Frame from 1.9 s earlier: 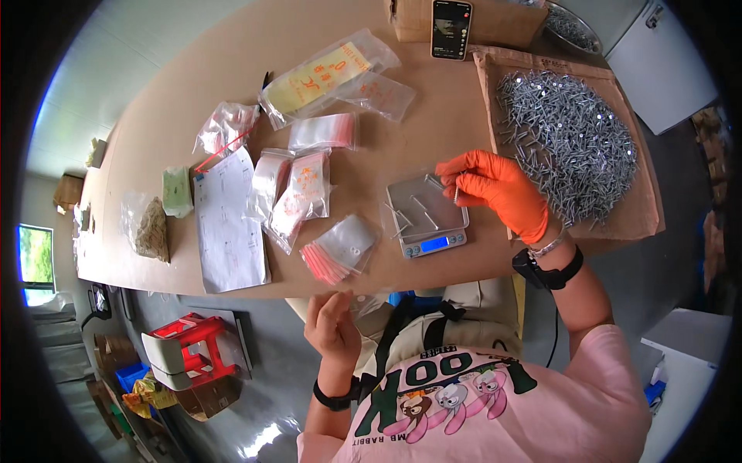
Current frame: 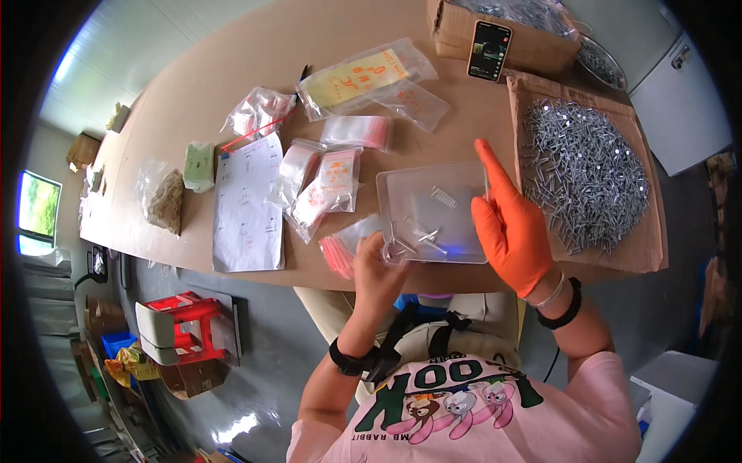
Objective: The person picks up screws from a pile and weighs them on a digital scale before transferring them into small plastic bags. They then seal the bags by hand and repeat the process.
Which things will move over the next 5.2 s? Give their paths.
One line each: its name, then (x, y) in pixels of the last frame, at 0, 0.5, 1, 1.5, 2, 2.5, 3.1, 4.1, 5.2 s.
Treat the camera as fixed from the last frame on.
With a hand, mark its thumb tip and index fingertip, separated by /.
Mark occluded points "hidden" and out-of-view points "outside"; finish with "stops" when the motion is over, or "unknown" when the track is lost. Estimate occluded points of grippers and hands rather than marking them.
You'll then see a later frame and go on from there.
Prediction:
clear plastic tray: (432, 214) (440, 195) (440, 214) stops
small zip bag: (388, 251) (381, 261) (408, 273) (426, 291) (419, 300) (392, 319) hidden hidden hidden
small zip bag: hidden hidden hidden hidden hidden hidden (365, 241) (366, 266) (374, 297)
small bunch of screws: (420, 235) (380, 265) hidden hidden hidden hidden hidden hidden hidden
small bunch of screws: hidden hidden hidden hidden hidden hidden (566, 195) (443, 222) (443, 222)
left hand: (405, 252)/(399, 240) (416, 258)/(393, 257) (376, 284)/(403, 262) (399, 283)/(393, 281) (426, 300)/(419, 295) (398, 314)/(399, 317) (363, 279)/(375, 255) (340, 264)/(352, 253) (357, 284)/(355, 289)
right hand: (482, 205)/(487, 148) (487, 192)/(491, 151) (423, 283)/(424, 249) (450, 289)/(442, 275) (440, 302)/(438, 289) (558, 230)/(579, 186) (573, 203)/(570, 194) (549, 187)/(542, 177) (511, 187)/(507, 172)

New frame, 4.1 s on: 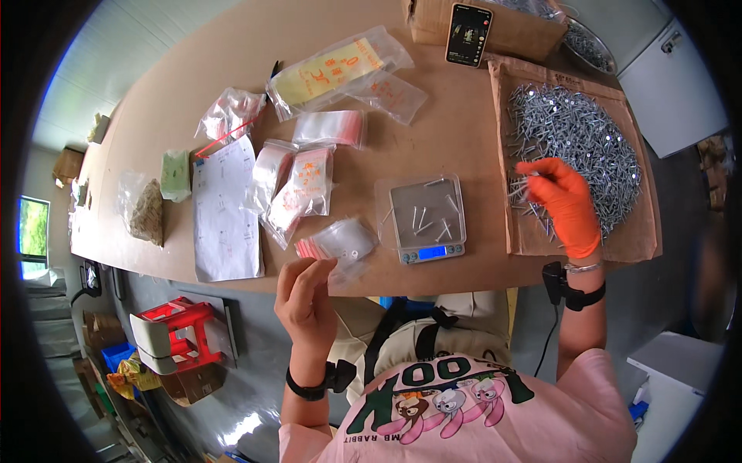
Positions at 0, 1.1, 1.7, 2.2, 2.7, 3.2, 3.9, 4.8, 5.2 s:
clear plastic tray: (420, 213) (420, 213) (421, 212) (403, 222) (435, 209) (412, 214) stops
small zip bag: (343, 273) (354, 304) (356, 285) (385, 244) (368, 262) (400, 268) (411, 290) hidden hidden
small bunch of screws: (425, 221) (425, 221) (425, 221) (370, 247) (372, 264) hidden hidden hidden hidden
left hand: (316, 272)/(328, 261) (337, 291)/(334, 297) (372, 275)/(359, 273) (399, 253)/(387, 237) (410, 265)/(371, 261) (401, 273)/(392, 263) (406, 291)/(400, 287) (404, 305)/(404, 293) (347, 291)/(353, 268)
right hand: (536, 179)/(528, 169) (494, 181)/(490, 165) (450, 202)/(463, 167) (473, 206)/(472, 139) (471, 189)/(469, 152) (419, 279)/(413, 257) (430, 291)/(421, 277) (532, 209)/(537, 175) (561, 187)/(558, 179)

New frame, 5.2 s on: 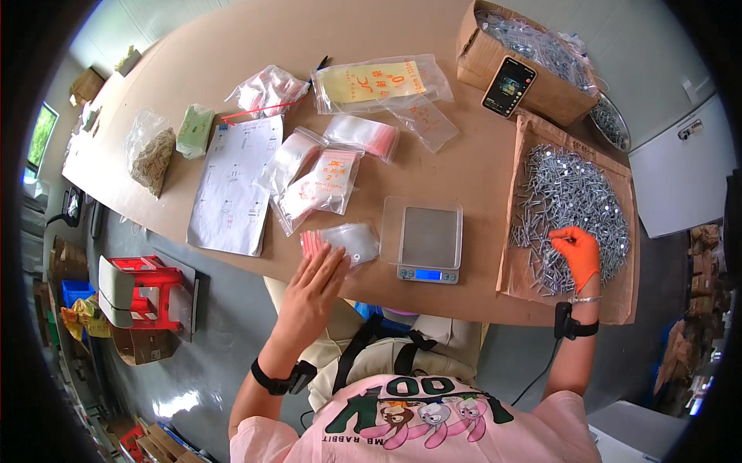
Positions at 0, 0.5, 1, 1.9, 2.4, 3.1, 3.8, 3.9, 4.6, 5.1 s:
clear plastic tray: (422, 234) (422, 234) (422, 234) (422, 234) (422, 234) (441, 232) (445, 230) (438, 234) stops
small zip bag: (345, 245) (346, 260) (345, 265) (348, 280) (353, 288) (374, 269) (374, 271) (371, 274) (399, 297) (396, 311)
small bunch of screws: (552, 240) (487, 234) (426, 249) (426, 249) (426, 249) (434, 241) (371, 275) (370, 279) hidden hidden
left hand: (339, 291)/(351, 271) (348, 286)/(359, 270) (338, 270)/(353, 255) (353, 281)/(349, 277) (364, 286)/(353, 274) (388, 272)/(378, 267) (411, 280)/(376, 268) (410, 290)/(374, 268) (380, 291)/(378, 287) (393, 312)/(392, 307)
right hand: (554, 242)/(554, 235) (495, 226)/(490, 216) (483, 222)/(478, 214) (449, 243)/(442, 231) (533, 225)/(538, 208) (483, 224)/(489, 194) (474, 227)/(482, 201) (465, 228)/(481, 200) (427, 298)/(422, 287) (415, 316)/(415, 308)

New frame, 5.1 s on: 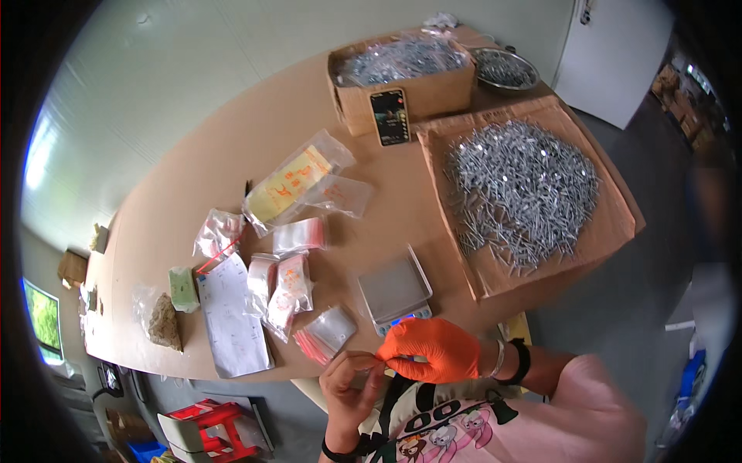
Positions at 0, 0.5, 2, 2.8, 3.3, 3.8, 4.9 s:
clear plastic tray: (388, 287) (388, 287) (388, 287) (388, 287) (388, 287) (388, 287) (366, 290)
small zip bag: (378, 366) (394, 378) hidden hidden hidden hidden hidden
small zip bag: hidden hidden (312, 330) (345, 362) (342, 370) (342, 356) (358, 332)
small bunch of screws: hidden hidden (390, 293) (390, 293) (390, 293) (390, 293) (359, 331)
left hand: (382, 366)/(377, 364) (388, 378)/(390, 372) (316, 347)/(314, 336) (330, 365)/(337, 351) (334, 361)/(334, 363) (348, 348)/(335, 352) (382, 326)/(363, 328)
right hand: (392, 364)/(386, 359) (462, 257)/(472, 217) (417, 250)/(408, 246) (408, 259)/(400, 266) (466, 227)/(461, 218) (425, 259)/(428, 235) (412, 269)/(400, 223)

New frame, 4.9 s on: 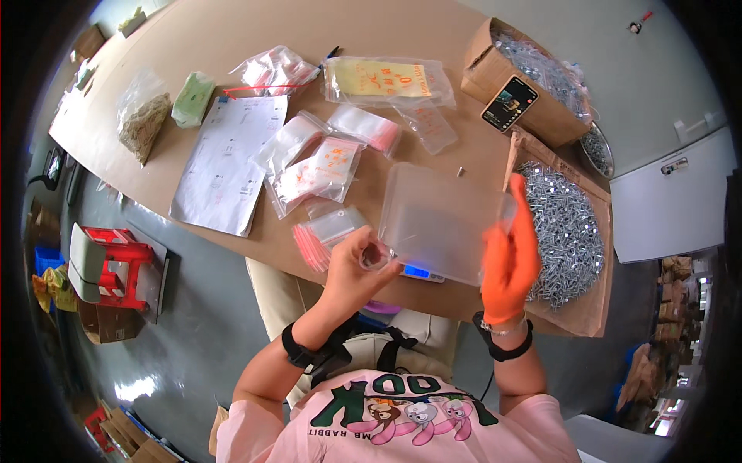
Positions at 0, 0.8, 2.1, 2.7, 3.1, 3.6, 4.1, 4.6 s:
clear plastic tray: (446, 223) (422, 231) stops
small zip bag: (373, 255) (407, 282) hidden hidden hidden hidden hidden hidden
small zip bag: hidden hidden hidden (336, 228) (322, 222) (330, 260) (320, 290) (326, 283)
small bunch of screws: (378, 255) (408, 287) hidden hidden hidden hidden hidden hidden
small bunch of screws: hidden hidden hidden hidden (509, 248) (430, 231) (432, 243) (432, 243)
left hand: (401, 264)/(381, 254) (390, 277)/(393, 268) (359, 302)/(361, 300) (333, 248)/(342, 225) (323, 239)/(326, 235) (320, 245)/(332, 233) (319, 272)/(312, 275) (331, 277)/(321, 275)
right hand: (490, 234)/(512, 191) (427, 283)/(424, 270) (459, 180)/(457, 175) (497, 256)/(522, 225) (513, 256)/(513, 244) (437, 240)/(430, 222) (507, 273)/(519, 248) (521, 264)/(521, 256)

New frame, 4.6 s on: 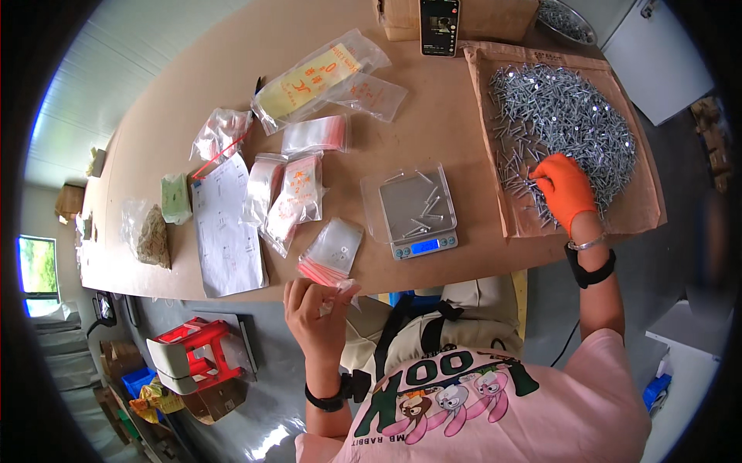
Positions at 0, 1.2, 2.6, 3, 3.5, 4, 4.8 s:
small zip bag: (341, 297) (348, 256) (381, 263) (391, 278) (390, 289) (393, 292) hidden
small bunch of screws: (423, 214) (423, 214) (382, 269) (391, 283) hidden hidden hidden
left hand: (345, 290)/(331, 293) (370, 252)/(356, 250) (373, 260)/(380, 250) (373, 273)/(372, 270) (384, 284)/(378, 282) (390, 288)/(382, 284) (392, 292)/(393, 282)
right hand: (542, 183)/(538, 175) (441, 187)/(449, 155) (394, 280)/(389, 232) (411, 272)/(403, 258) (407, 287)/(402, 276) (407, 291)/(404, 280) (524, 208)/(546, 174)

